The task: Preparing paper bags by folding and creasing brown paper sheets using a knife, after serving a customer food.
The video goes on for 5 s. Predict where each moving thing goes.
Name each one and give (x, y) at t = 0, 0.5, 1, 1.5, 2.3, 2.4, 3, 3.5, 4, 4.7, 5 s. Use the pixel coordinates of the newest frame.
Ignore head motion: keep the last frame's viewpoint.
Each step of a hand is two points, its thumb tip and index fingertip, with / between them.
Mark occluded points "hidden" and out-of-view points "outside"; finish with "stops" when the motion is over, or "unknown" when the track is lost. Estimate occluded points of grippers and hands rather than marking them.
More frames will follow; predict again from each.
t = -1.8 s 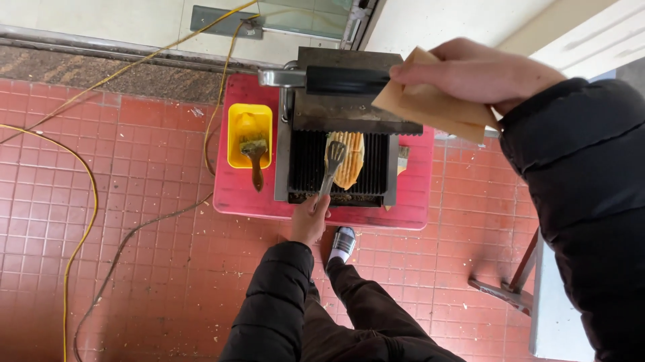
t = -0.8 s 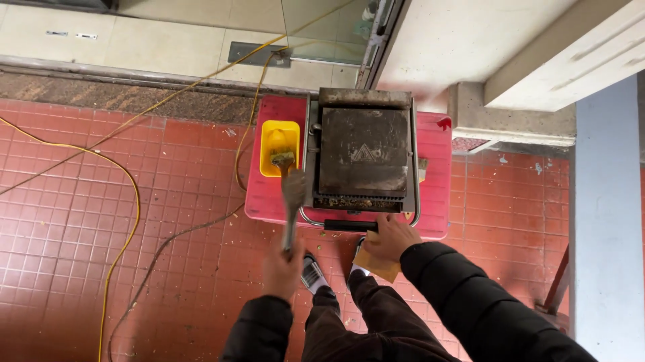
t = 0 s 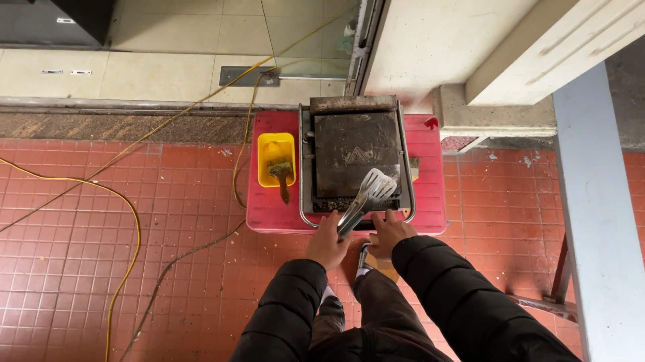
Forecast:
metal tongs: (364, 202) (357, 193) (334, 175) (337, 187) (337, 189) (335, 188) (343, 187) (339, 183) stops
brown paper bag: (383, 264) (384, 265) (386, 266) (387, 263) (380, 245) (382, 254) (394, 262) stops
left hand: (353, 234)/(344, 223) (351, 224)/(341, 220) (326, 208)/(313, 189) (335, 218)/(318, 193) (335, 219)/(317, 197) (335, 217)/(316, 198) (339, 217)/(321, 196) (338, 214)/(319, 193) stops
right hand: (369, 250)/(375, 218) (370, 249)/(376, 220) (370, 252)/(374, 221) (368, 254)/(372, 222) (364, 231)/(369, 215) (363, 242)/(370, 217) (380, 250)/(376, 220) stops

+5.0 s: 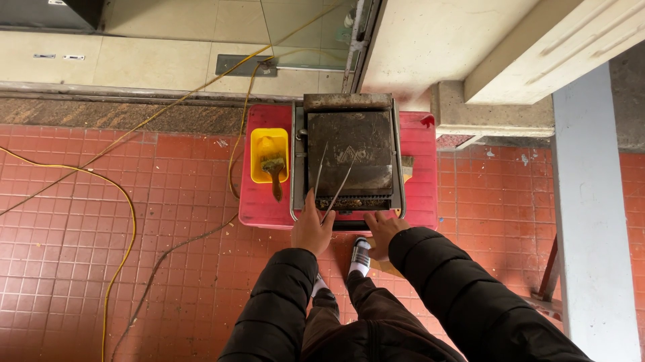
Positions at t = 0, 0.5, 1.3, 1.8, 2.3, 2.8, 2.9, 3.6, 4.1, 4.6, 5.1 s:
toasted baguette sandwich: hidden hidden hidden hidden hidden hidden hidden hidden hidden (343, 149) (330, 165)
metal tongs: (330, 183) (331, 185) (334, 187) (334, 187) (336, 189) (305, 178) (287, 181) (248, 248) (296, 255) (329, 210) (331, 207)
brown paper bag: (383, 264) (383, 265) (383, 264) (384, 265) (383, 265) (381, 264) (380, 263) (374, 254) (377, 248) (411, 72) (410, 100)
sandwich press lid with black handle: (350, 154) (350, 154) (350, 153) (350, 154) (350, 153) (352, 154) (350, 154) (350, 154) (349, 151) (350, 94) (347, 103)
left hand: (330, 212)/(311, 192) (330, 216)/(312, 195) (331, 216)/(313, 195) (333, 216)/(314, 194) (332, 217)/(314, 197) (313, 212)/(307, 200) (294, 219)/(299, 216) (253, 261)/(270, 273) (294, 265)/(299, 281) (327, 226)/(325, 242) (325, 228)/(327, 224)
right hand: (372, 252)/(368, 220) (373, 251)/(368, 220) (373, 252)/(368, 221) (372, 252)/(368, 221) (372, 253)/(368, 221) (364, 253)/(367, 222) (363, 252)/(367, 223) (356, 241)/(364, 224) (357, 232)/(367, 225) (378, 55)/(407, 52) (371, 86)/(388, 86)

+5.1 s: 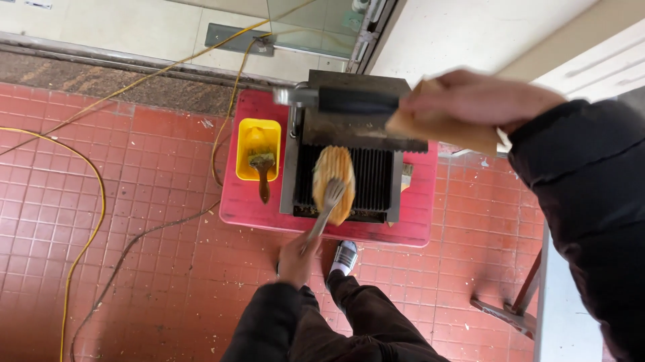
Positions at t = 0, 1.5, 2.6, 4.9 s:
toasted baguette sandwich: (334, 184) outside outside hidden
metal tongs: (324, 214) outside outside outside
brown paper bag: (441, 123) outside outside hidden
left hand: (315, 238)/(318, 232) outside outside unknown
right hand: (399, 102)/(414, 98) outside outside unknown

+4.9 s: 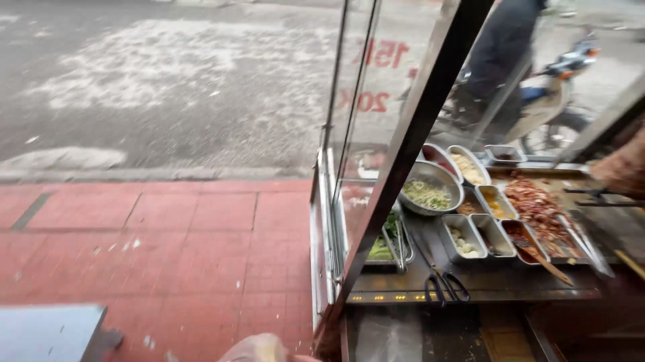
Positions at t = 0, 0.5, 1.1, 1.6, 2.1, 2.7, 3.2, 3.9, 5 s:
toasted baguette sandwich: hidden hidden hidden (251, 240) (238, 226) (215, 105) (292, 47) (448, 62) (505, 50)
brown paper bag: hidden hidden hidden hidden (236, 229) (214, 106) (291, 48) (450, 63) (506, 50)
clear plastic bag: hidden hidden (289, 244) (275, 244) (258, 227) (221, 110) (296, 53) (453, 67) (503, 56)
bunch of banknotes: hidden hidden hidden hidden hidden hidden (470, 39) (470, 39) (481, 48)

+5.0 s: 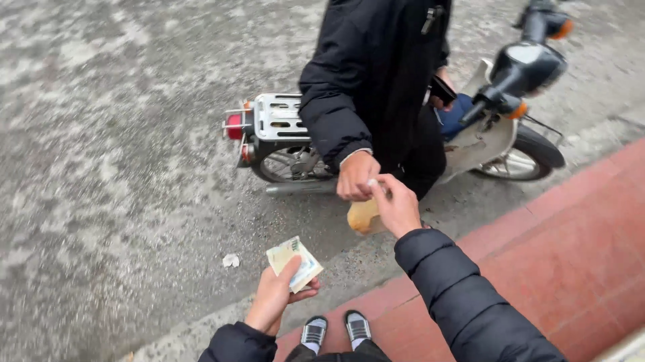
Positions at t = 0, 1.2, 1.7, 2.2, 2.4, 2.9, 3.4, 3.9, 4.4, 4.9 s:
bunch of banknotes: (294, 263) outside outside hidden hidden hidden hidden hidden hidden hidden
left hand: (299, 256)/(313, 267) outside unknown
right hand: (373, 184)/(372, 183) outside outside unknown

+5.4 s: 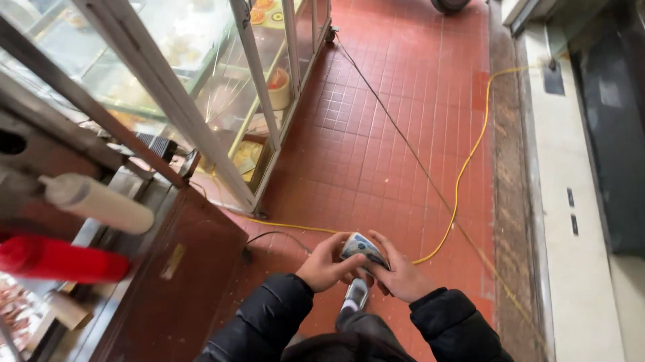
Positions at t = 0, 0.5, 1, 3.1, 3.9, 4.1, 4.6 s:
bunch of banknotes: (363, 251) (356, 123) (364, 48) hidden hidden hidden hidden
white-framed glass cabinet door: (192, 80) (192, 80) (180, 69) hidden (209, 35) (210, 24) outside
white-framed glass cabinet door: (270, 60) (270, 60) (270, 60) (240, 4) (244, 5) (242, 16) hidden
left hand: (361, 259)/(362, 247) (302, 111)/(299, 109) (254, 17)/(243, 21) unknown
right hand: (368, 265)/(365, 236) (371, 120)/(367, 124) (376, 44)/(375, 48) outside/(244, 14) (261, 3)/(257, 16) (255, 1)/(249, 8) (279, 78)/(270, 99)

